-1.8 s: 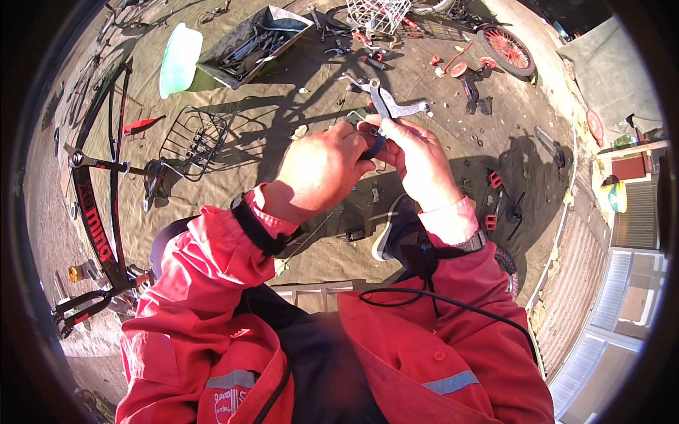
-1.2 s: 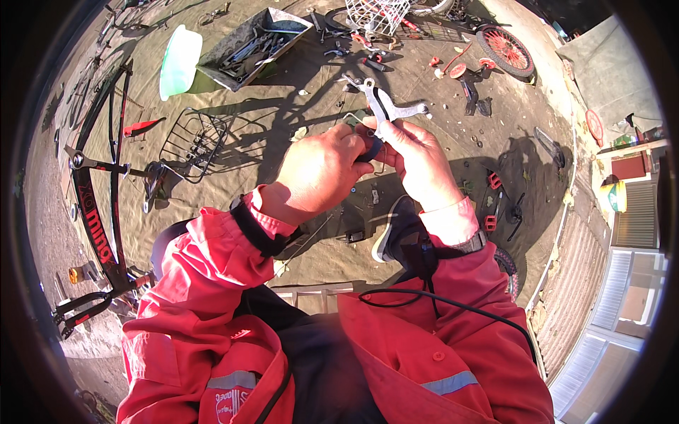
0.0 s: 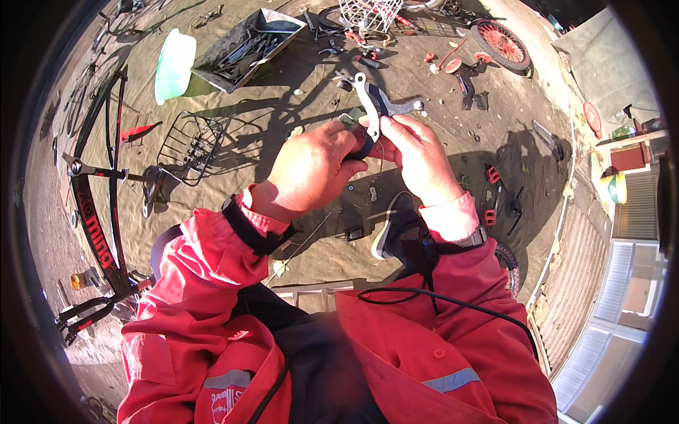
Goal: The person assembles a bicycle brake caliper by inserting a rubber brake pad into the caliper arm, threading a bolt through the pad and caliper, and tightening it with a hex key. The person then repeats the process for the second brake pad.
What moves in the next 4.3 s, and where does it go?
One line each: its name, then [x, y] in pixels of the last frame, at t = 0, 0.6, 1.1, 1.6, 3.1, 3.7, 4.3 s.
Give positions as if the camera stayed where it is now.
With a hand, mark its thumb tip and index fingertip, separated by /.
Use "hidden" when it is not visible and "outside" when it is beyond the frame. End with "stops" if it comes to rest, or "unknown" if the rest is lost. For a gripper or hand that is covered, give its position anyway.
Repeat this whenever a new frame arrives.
Y-shaped metal brake caliper arm: [389, 108] [386, 111] [381, 117] [371, 105] [345, 107] stops
C-shaped metal brake caliper arm: [370, 108] [288, 103] [284, 123] [276, 114] [307, 111] stops
pivot bolt with wire spring: hidden [378, 141] [376, 149] [360, 131] [329, 128] [328, 135] [326, 134]
left hand: [360, 168]/[353, 152] [302, 93]/[299, 107] [282, 107]/[286, 117] [277, 96]/[282, 105] [329, 133]/[328, 126] [329, 139]/[316, 138] [326, 138]/[321, 133]
right hand: [388, 119]/[365, 121] [390, 123]/[369, 128] [388, 128]/[363, 138] [374, 112]/[349, 120] [340, 116]/[325, 118] [338, 123]/[323, 124] [336, 123]/[324, 127]

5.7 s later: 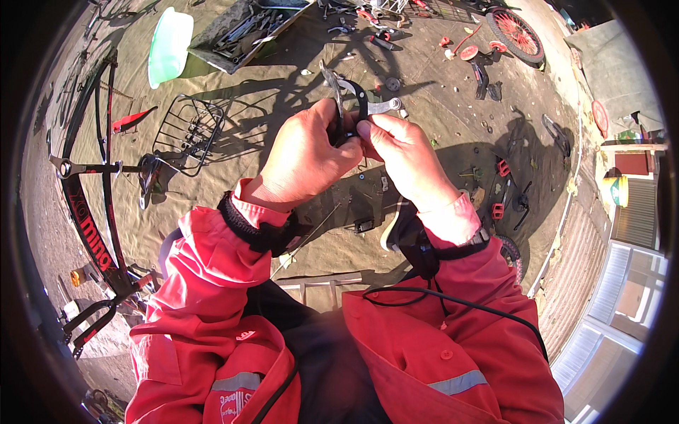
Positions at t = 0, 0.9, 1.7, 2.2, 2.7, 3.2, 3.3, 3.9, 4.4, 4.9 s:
Y-shaped metal brake caliper arm: [370, 108] [366, 107] [377, 102] [374, 103] [375, 103] [377, 107] [378, 111] [391, 116] [386, 124] [382, 123]
C-shaped metal brake caliper arm: [338, 102] [347, 105] [331, 102] [343, 99] [339, 95] [297, 101] [298, 102] [310, 111] [321, 135] [314, 132]
pivot bolt with wire spring: hidden hidden [357, 127] [356, 131] [357, 132] [367, 141] [369, 148] [383, 156] [380, 165] [374, 165]
left hand: [349, 142]/[338, 132] [354, 144]/[334, 135] [356, 138]/[342, 128] [357, 141]/[340, 134] [347, 133]/[334, 123] [291, 96]/[300, 95] [292, 97]/[300, 97] [296, 74]/[314, 94] [315, 84]/[323, 103] [309, 81]/[320, 102]
right hand: [363, 127]/[351, 131] [361, 127]/[355, 134] [370, 117]/[357, 119] [367, 120]/[354, 121] [367, 120]/[355, 122] [381, 124]/[359, 127] [384, 127]/[360, 132] [403, 135]/[371, 140] [398, 143]/[365, 150] [385, 166]/[359, 149]

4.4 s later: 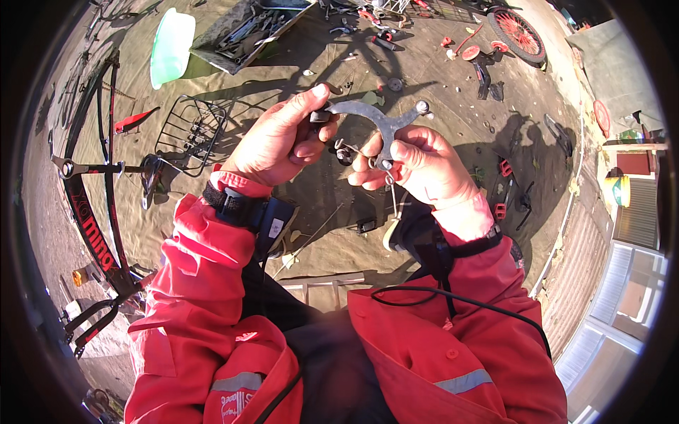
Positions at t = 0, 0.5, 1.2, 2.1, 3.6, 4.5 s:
Y-shaped metal brake caliper arm: [388, 124] [384, 123] [354, 89] [268, 66] [378, 99] [394, 109]
C-shaped metal brake caliper arm: [324, 136] [317, 132] [308, 109] [344, 98] [288, 75] [324, 95]
pivot bolt with wire spring: [383, 165] [377, 165] [383, 137] [395, 103] [376, 112] [381, 107]
left hand: [317, 84]/[325, 103] [311, 81]/[322, 103] [272, 65]/[289, 78] [304, 89]/[306, 86] [345, 119]/[334, 99] [364, 146]/[341, 124]
right hand: [401, 143]/[368, 151] [388, 165]/[362, 149] [394, 136]/[376, 124] [408, 107]/[392, 91] [387, 114]/[374, 98] [403, 113]/[387, 92]

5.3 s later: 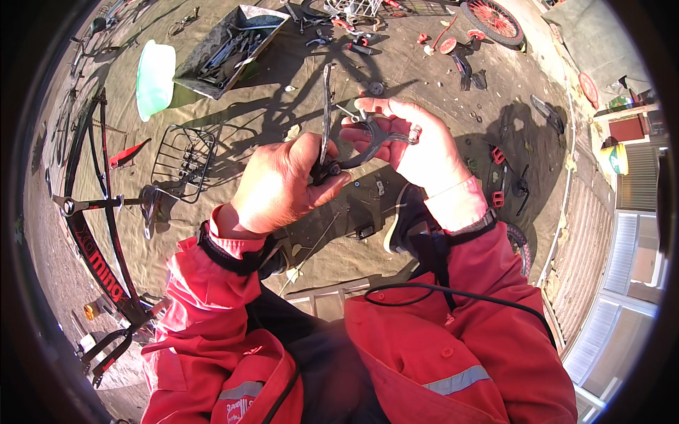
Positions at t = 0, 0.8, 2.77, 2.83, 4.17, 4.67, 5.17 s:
Y-shaped metal brake caliper arm: [380, 138] [408, 138] [397, 143] [397, 142] [506, 195] [500, 207] [485, 194]
C-shaped metal brake caliper arm: [326, 119] [280, 123] [281, 123] [281, 122] [290, 185] stops
pivot bolt with wire spring: [359, 117] [393, 110] [387, 113] [387, 112] [507, 170] [504, 186] [492, 174]
left hand: [343, 178]/[321, 156] [326, 161]/[306, 146] [290, 149]/[293, 141] [291, 147]/[294, 139] [287, 197]/[281, 192] [315, 213]/[322, 211] [321, 203]/[320, 200]
right hand: [398, 105]/[364, 102] [413, 108]/[390, 99] [407, 112]/[384, 104] [406, 112]/[383, 104] [511, 173]/[498, 156] [505, 189]/[498, 172] [496, 176]/[483, 160]

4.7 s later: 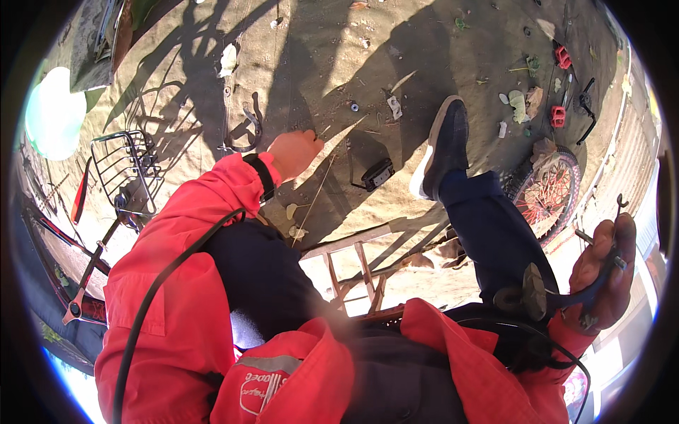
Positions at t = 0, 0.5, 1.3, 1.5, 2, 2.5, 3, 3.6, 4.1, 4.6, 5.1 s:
Y-shaped metal brake caliper arm: [590, 295] [584, 300] [338, 412] [304, 406] [287, 398] [290, 395] [290, 393] [295, 392] [498, 392] [571, 334] [572, 324]
pivot bolt with wire spring: [613, 254] [615, 257] [299, 415] [261, 403] [246, 391] [250, 388] [251, 386] [261, 387] [554, 409] [628, 306] [640, 283]
small black washer: hidden [305, 142] [239, 423] [242, 421] [240, 401] [247, 407] [251, 393] [263, 397] [561, 409] hidden hidden
left hand: [303, 156]/[312, 149] [304, 148]/[303, 141] [240, 417]/outside [243, 415]/[233, 419] [238, 398]/[226, 397] [236, 395]/[232, 414] [250, 392]/[238, 403] [264, 395]/[246, 415] [171, 201]/[164, 185] [228, 146]/[219, 141] [238, 137]/[236, 133]
right hand: [613, 269]/[617, 205] [616, 275]/[614, 196] outside/[272, 391] outside/[231, 378] [260, 414]/[216, 366] [271, 413]/[223, 361] [267, 407]/[220, 363] [274, 405]/[221, 363] [557, 422]/[583, 406] [618, 341]/[650, 189] [628, 323]/[647, 157]

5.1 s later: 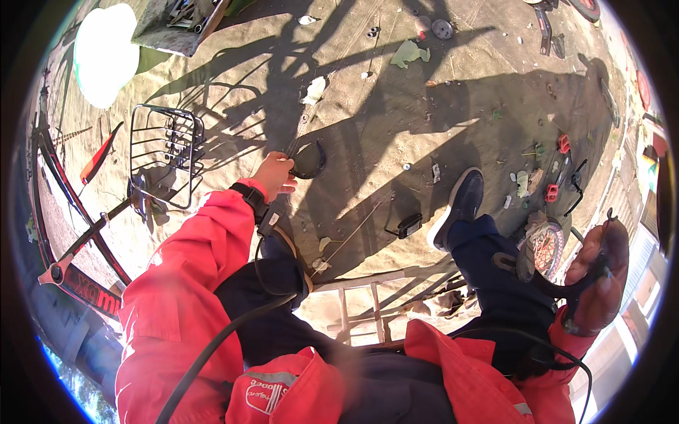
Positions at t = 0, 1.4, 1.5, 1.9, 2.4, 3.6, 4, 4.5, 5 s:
Y-shaped metal brake caliper arm: [573, 291] [475, 338] [470, 348] [453, 358] [453, 375] [468, 367] [449, 342] [449, 362] [454, 368]
C-shaped metal brake caliper arm: [316, 172] outside outside outside outside [483, 410] [422, 395] [422, 408] [428, 414]
pivot bolt with wire spring: [604, 263] [494, 317] [487, 329] [466, 339] [459, 362] [476, 353] [437, 342] [441, 360] [444, 367]
left hand: [292, 163]/[287, 158] [293, 400]/outside [299, 399]/outside [336, 384]/outside [350, 384]/[350, 423] [396, 400]/[409, 325] [421, 369]/[422, 351] [421, 366]/[429, 363] [423, 369]/[449, 371]
right hand: [602, 279]/[604, 210] [512, 329]/[499, 289] [509, 341]/[492, 300] [486, 355]/[469, 305] [482, 379]/[462, 330] [477, 369]/[467, 330] [452, 341]/[442, 327] [443, 348]/[454, 363] [446, 353]/[467, 375]

